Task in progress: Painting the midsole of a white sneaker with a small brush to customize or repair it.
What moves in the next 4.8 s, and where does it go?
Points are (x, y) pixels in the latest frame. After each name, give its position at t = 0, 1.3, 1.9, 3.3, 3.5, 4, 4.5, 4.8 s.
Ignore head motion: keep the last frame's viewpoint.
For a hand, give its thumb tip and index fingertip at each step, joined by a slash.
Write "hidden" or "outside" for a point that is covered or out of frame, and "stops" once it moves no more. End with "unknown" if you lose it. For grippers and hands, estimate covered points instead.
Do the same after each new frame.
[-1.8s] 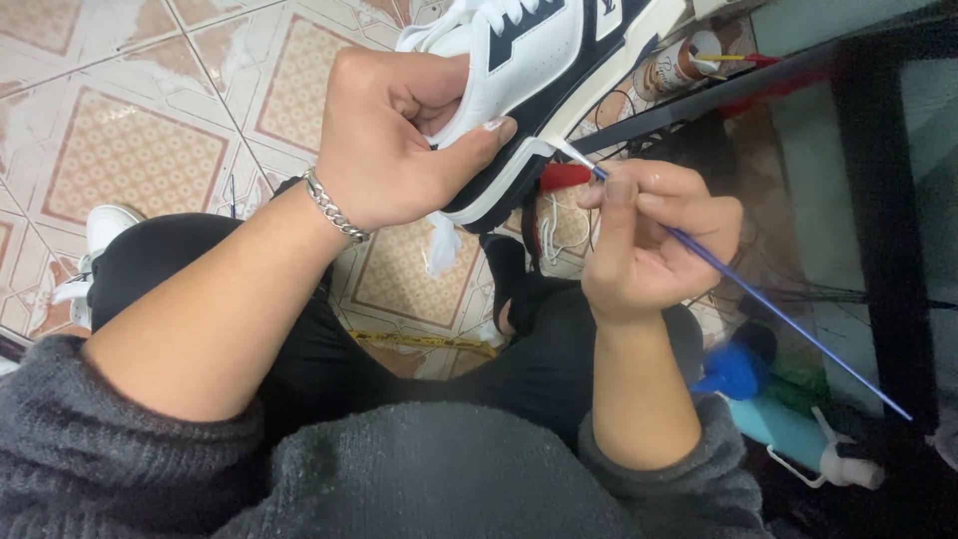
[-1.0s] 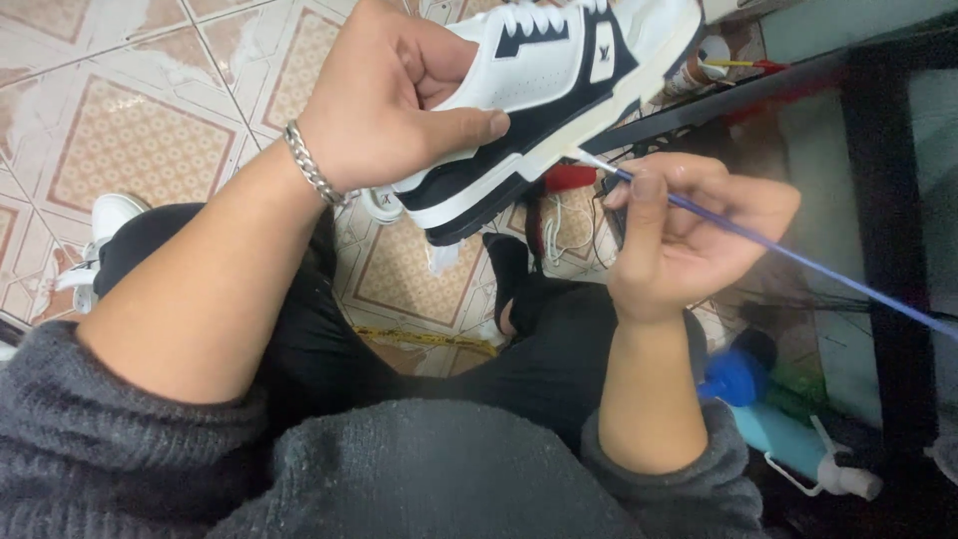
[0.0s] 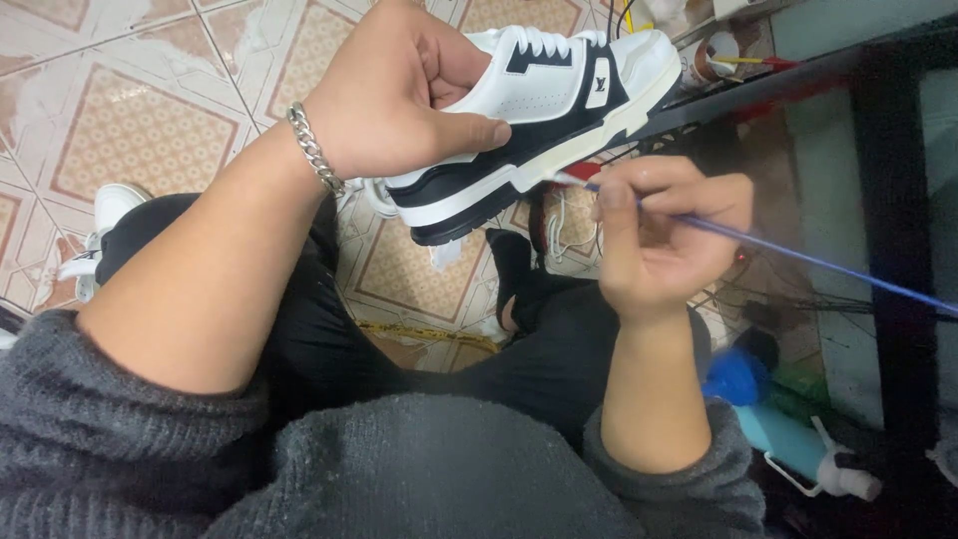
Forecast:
thin blue-handled paintbrush: (759, 243) (780, 232) (757, 247) (753, 246) (746, 252) (763, 238) (762, 225) (771, 245)
left hand: (511, 134)/(430, 130) (504, 133)/(421, 124) (506, 133)/(416, 115) (506, 137)/(418, 114) (505, 137)/(416, 112) (506, 137)/(419, 119) (504, 132)/(412, 113) (506, 129)/(420, 122)
right hand: (612, 180)/(661, 199) (634, 160)/(664, 183) (609, 172)/(642, 194) (596, 174)/(620, 197) (587, 178)/(610, 201) (610, 164)/(630, 189) (617, 156)/(651, 184) (622, 158)/(648, 187)

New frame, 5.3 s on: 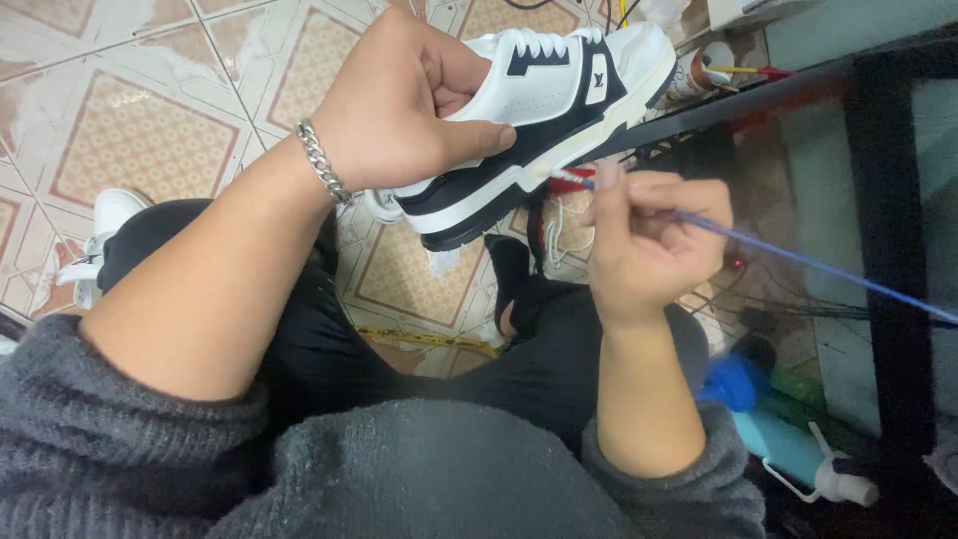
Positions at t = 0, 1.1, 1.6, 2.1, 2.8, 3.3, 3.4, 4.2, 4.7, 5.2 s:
thin blue-handled paintbrush: (757, 243) (760, 241) (748, 262) (774, 251) (777, 248) (750, 260) (762, 252) (784, 260) (766, 264) (778, 270)
right hand: (614, 168)/(644, 195) (619, 163)/(647, 189) (608, 177)/(634, 206) (636, 158)/(655, 189) (641, 158)/(658, 187) (607, 176)/(631, 200) (619, 164)/(643, 194) (640, 158)/(660, 188) (627, 160)/(644, 190) (630, 158)/(647, 187)

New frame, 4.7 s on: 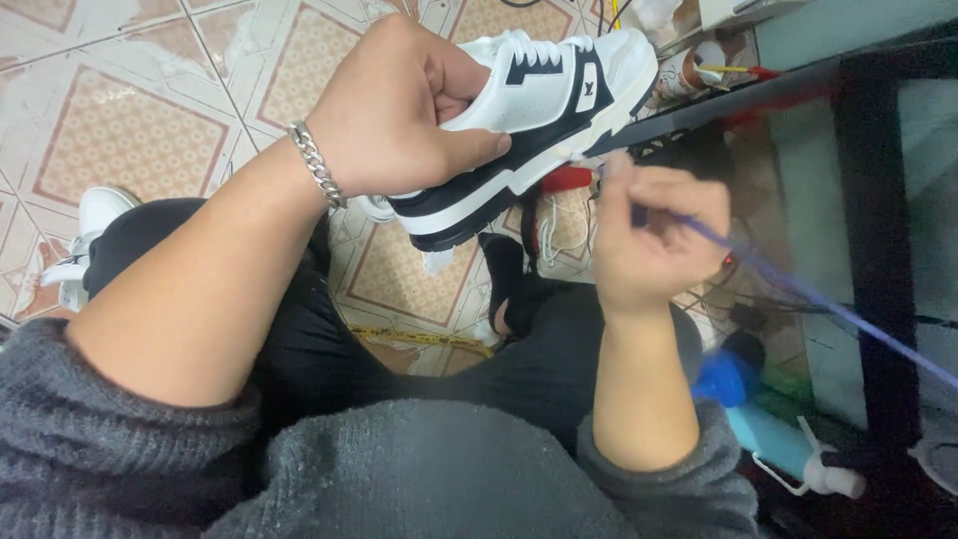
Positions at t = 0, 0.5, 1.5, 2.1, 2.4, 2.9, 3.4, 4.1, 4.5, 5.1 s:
thin blue-handled paintbrush: (759, 264) (771, 269) (748, 278) (726, 281) (734, 281) (721, 282) (738, 262) (751, 259) (767, 261) (772, 242)
right hand: (623, 161)/(640, 190) (626, 159)/(643, 188) (626, 157)/(635, 190) (613, 160)/(621, 189) (605, 165)/(618, 194) (585, 171)/(600, 196) (582, 179)/(606, 203) (598, 169)/(622, 197) (627, 156)/(643, 183) (625, 161)/(653, 180)

